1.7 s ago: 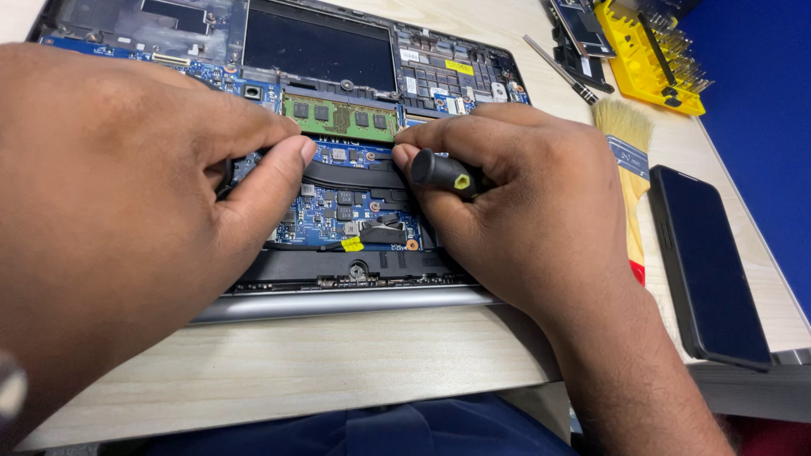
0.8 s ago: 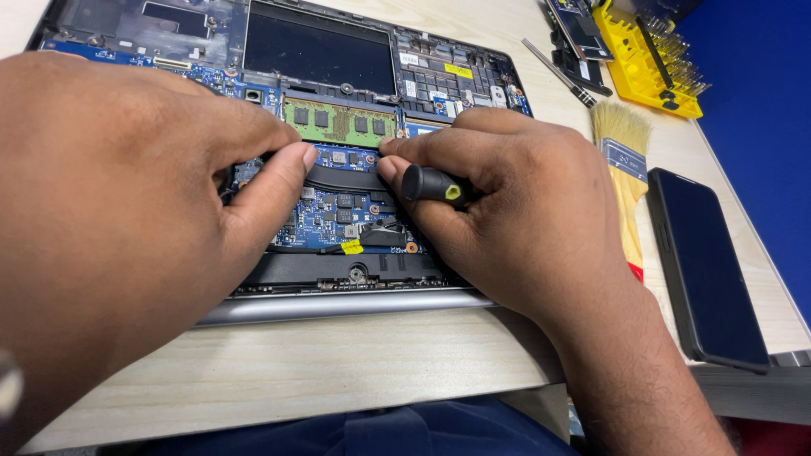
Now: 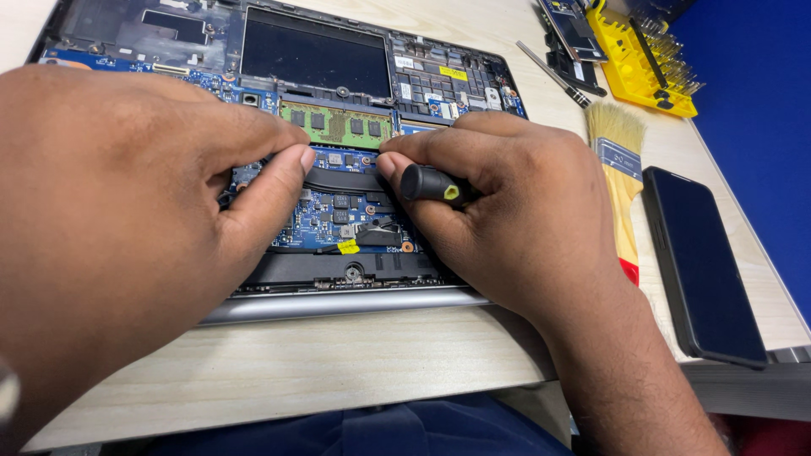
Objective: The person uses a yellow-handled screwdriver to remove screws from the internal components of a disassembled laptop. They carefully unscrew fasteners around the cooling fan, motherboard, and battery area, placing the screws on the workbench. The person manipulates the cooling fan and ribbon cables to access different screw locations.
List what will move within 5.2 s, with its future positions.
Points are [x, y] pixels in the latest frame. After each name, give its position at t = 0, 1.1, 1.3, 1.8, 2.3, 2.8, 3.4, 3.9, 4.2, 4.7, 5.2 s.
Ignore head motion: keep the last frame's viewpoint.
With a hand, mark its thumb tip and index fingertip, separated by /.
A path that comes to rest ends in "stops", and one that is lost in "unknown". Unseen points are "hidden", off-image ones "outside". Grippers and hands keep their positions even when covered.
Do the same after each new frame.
yellow and black screwdriver: [438, 186] [439, 187] [437, 187] [458, 190] [435, 220] [433, 221] [437, 220] [444, 223] [451, 221] [332, 217] [275, 223]
left hand: [300, 163]/[283, 161] [298, 165]/[282, 159] [300, 166]/[280, 157] [256, 118]/[269, 109] [69, 133]/[8, 55] [77, 164]/outside [78, 184]/outside [53, 194]/outside [111, 237]/outside [99, 253]/outside [39, 236]/outside
right hand: [388, 172]/[397, 156] [389, 174]/[399, 163] [387, 174]/[400, 164] [445, 194]/[413, 149] [423, 224]/[373, 184] [415, 223]/[375, 189] [412, 219]/[375, 191] [420, 221]/[378, 188] [427, 215]/[384, 187] [318, 232]/[251, 150] [193, 220]/[218, 163]

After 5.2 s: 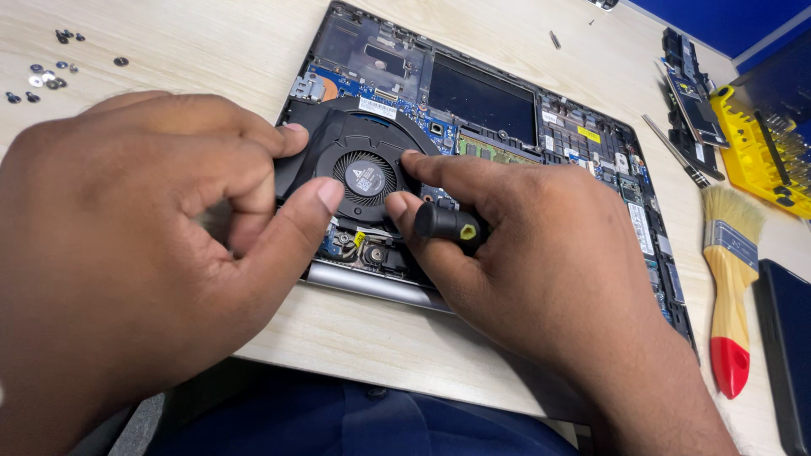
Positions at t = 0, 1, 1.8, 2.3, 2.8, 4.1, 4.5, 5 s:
yellow and black screwdriver: [452, 225] [458, 227] [458, 231] [530, 227] [521, 237] [754, 183] [734, 185] [666, 173]
left hand: [323, 199]/[224, 247] [269, 172]/[285, 122] [255, 157]/[290, 127] [273, 173]/[330, 101] [260, 170]/[350, 96] [273, 167]/[352, 70] [268, 166]/[352, 146] [284, 152]/[349, 168]
right hand: [399, 210]/[414, 170] [401, 213]/[417, 171] [406, 214]/[417, 170] [503, 226]/[487, 183] [492, 237]/[475, 198] [692, 188]/[711, 153] [694, 175]/[748, 128] [702, 171]/[790, 105]

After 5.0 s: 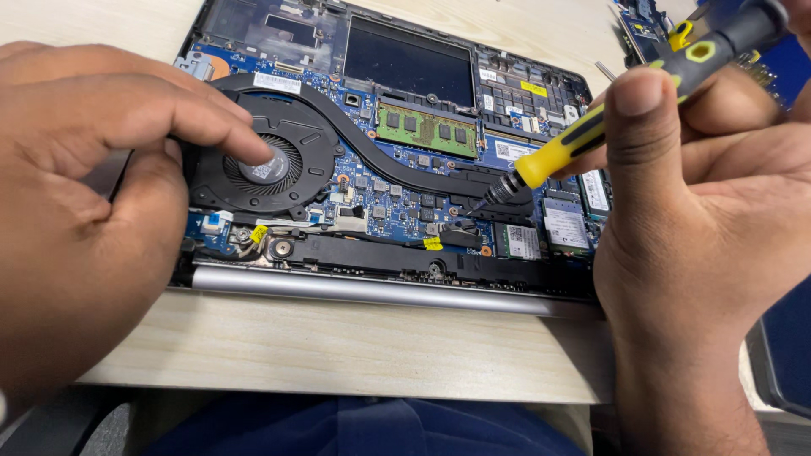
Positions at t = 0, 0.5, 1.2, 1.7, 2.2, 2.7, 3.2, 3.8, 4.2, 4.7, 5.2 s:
yellow and black screwdriver: [601, 123] [619, 136] [654, 156] [635, 146] [612, 158] [626, 116] outside outside outside [632, 156] [624, 179]
tiny screw: hidden hidden hidden hidden hidden hidden hidden hidden hidden [487, 140] [469, 168]
left hand: [149, 142]/[236, 153] [154, 140]/[231, 146] [167, 115]/[237, 145] [186, 154]/[240, 112] [219, 128]/[236, 107] [248, 147]/[254, 122] [267, 145]/[259, 113] [275, 160]/[266, 127] [271, 149]/[260, 119] [438, 182]/[412, 146] [460, 220]/[422, 179]
right hand: [635, 116]/[730, 27] [662, 128]/[695, 86] [724, 118]/[748, 59] [711, 129]/[747, 58] [674, 115]/[728, 75] [699, 86]/[760, 46] outside outside outside [734, 122]/[686, 128] [731, 142]/[688, 148]

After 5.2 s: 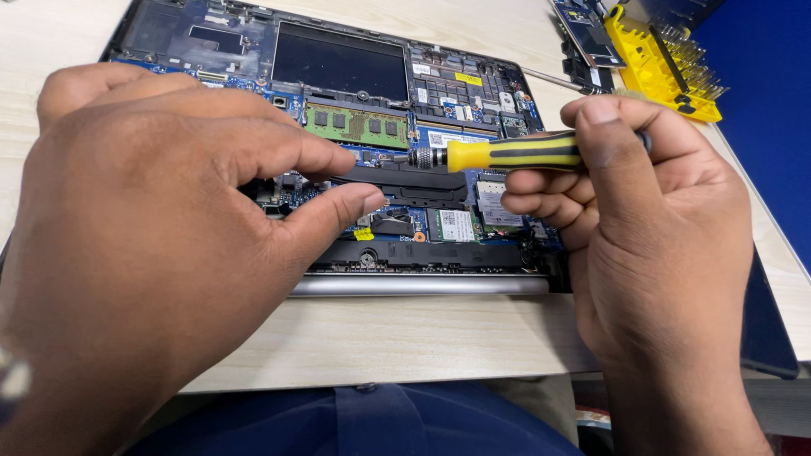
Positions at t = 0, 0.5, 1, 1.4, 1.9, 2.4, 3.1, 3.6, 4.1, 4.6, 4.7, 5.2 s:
yellow and black screwdriver: [522, 153] [510, 159] [513, 156] [505, 157] [507, 154] [502, 102] [490, 81] [504, 72] [586, 86] [540, 113] [537, 115] [520, 116]
tiny screw: [383, 160] [367, 168] [353, 157] [354, 162] [361, 175] [359, 168] [353, 169] [359, 172] [452, 190] [421, 235] stops
left hand: [368, 207]/[331, 173] [355, 182]/[330, 181] [335, 168]/[323, 169] [338, 169]/[329, 164] [343, 182]/[334, 184] [342, 174]/[328, 184] [341, 182]/[328, 182] [343, 187]/[329, 186] [352, 210]/[326, 182] [345, 212]/[323, 193] [345, 212]/[323, 193] [347, 213]/[321, 200]
right hand: [599, 108]/[573, 118] [592, 109]/[566, 119] [613, 110]/[571, 115] [605, 115]/[565, 123] [598, 94]/[596, 86] [556, 81]/[624, 11] [499, 76]/outside [485, 90]/outside [550, 112]/outside [511, 148]/outside [507, 153]/outside [495, 158]/outside

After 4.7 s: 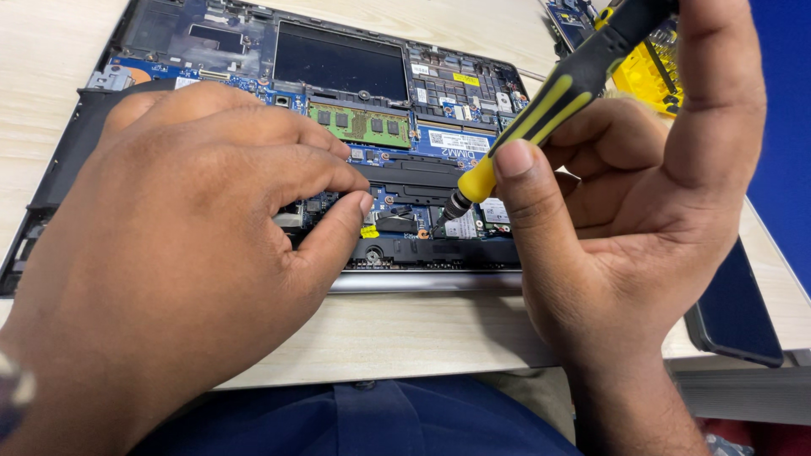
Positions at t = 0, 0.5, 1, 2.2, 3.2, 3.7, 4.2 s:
yellow and black screwdriver: [545, 117] [529, 117] [518, 118] [497, 125] [511, 121] [531, 138] [485, 119]
left hand: [356, 208]/[333, 189] [358, 209]/[331, 197] [356, 212]/[328, 205] stops
right hand: [516, 152]/[707, 1] [504, 157]/[676, 5] [491, 150]/[659, 2] [504, 125]/outside [536, 119]/[634, 18] [513, 106]/[644, 22] [494, 98]/[601, 19]

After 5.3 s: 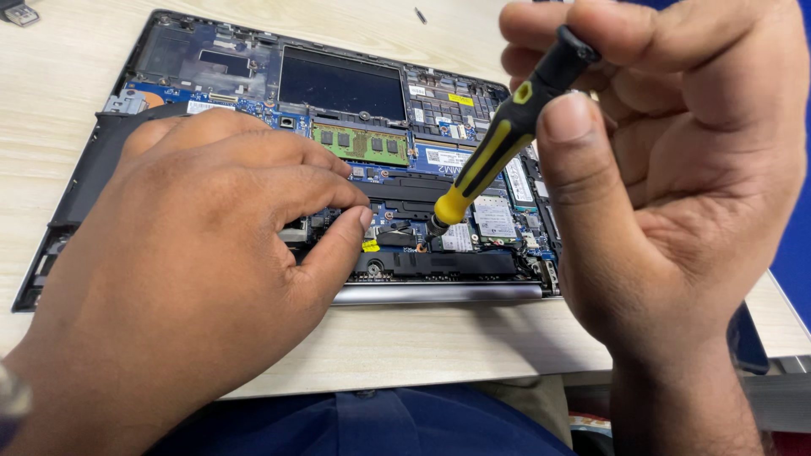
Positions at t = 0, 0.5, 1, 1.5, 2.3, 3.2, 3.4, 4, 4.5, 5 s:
yellow and black screwdriver: [503, 137] [504, 143] [511, 146] [501, 144] [493, 138] [495, 138] [493, 136] [478, 137] [486, 124] [478, 144]
right hand: [531, 113]/[616, 52] [515, 129]/[619, 57] [490, 134]/[622, 58] [522, 123]/[607, 53] [479, 111]/[588, 28] [492, 140]/[591, 30] [468, 142]/[578, 40] [489, 142]/[572, 27] [511, 108]/[584, 48] [481, 125]/[569, 39]

